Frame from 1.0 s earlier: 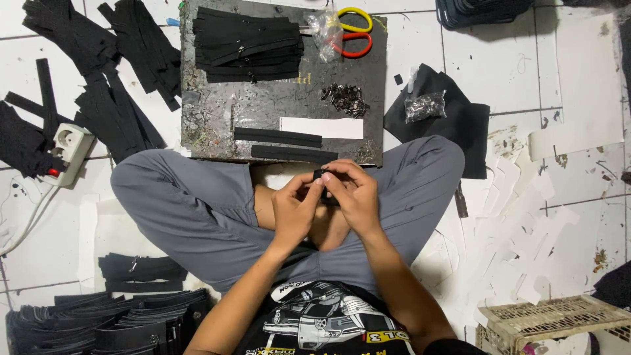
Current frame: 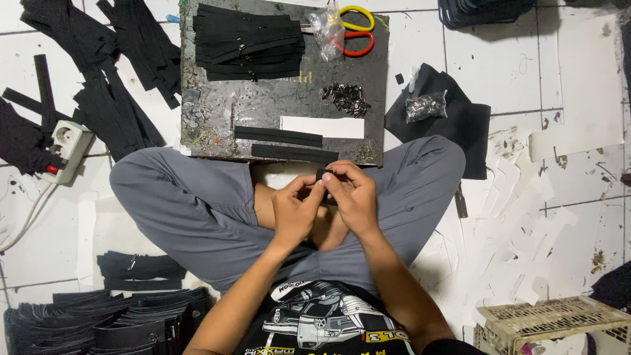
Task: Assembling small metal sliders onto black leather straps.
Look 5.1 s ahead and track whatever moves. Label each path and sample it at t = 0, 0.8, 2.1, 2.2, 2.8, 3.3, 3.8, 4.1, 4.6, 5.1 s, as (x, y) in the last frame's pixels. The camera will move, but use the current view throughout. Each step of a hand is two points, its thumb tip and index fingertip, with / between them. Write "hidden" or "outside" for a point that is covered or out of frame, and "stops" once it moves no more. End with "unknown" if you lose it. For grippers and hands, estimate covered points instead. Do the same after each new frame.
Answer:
black strap with metal slider: (324, 183) (327, 181) (326, 180) (322, 180) (311, 175) (312, 175) (309, 176) (301, 174) (307, 175) (300, 172)
left hand: (324, 183)/(326, 181) (323, 182)/(324, 177) (315, 175)/(315, 175) (310, 172)/(312, 172) (293, 167)/(296, 164) (302, 172)/(302, 169) (294, 170)/(295, 168) (276, 160)/(277, 156) (296, 169)/(297, 170) (286, 164)/(286, 162)
right hand: (326, 175)/(326, 176) (334, 169)/(332, 172) (318, 181)/(318, 184) (318, 182)/(319, 184) (321, 184)/(318, 181) (319, 182)/(317, 185) (314, 185)/(313, 182) (320, 187)/(316, 185) (316, 184)/(309, 177) (313, 184)/(307, 180)

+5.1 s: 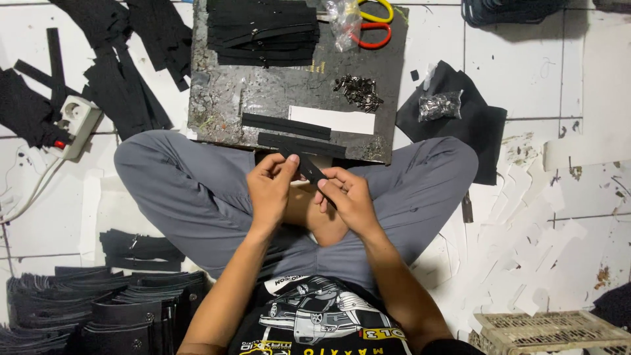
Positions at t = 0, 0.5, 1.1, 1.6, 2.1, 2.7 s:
black strap with metal slider: (310, 170) (295, 167) (292, 177) (290, 163) (275, 151) (268, 151)
left hand: (296, 160)/(296, 159) (268, 154)/(269, 153) (255, 171)/(250, 179) (284, 162)/(285, 160) (263, 149)/(266, 152) (250, 145)/(252, 151)
right hand: (322, 182)/(315, 178) (318, 184)/(317, 178) (326, 178)/(327, 180) (297, 171)/(292, 172) (281, 163)/(279, 169) (283, 161)/(281, 156)

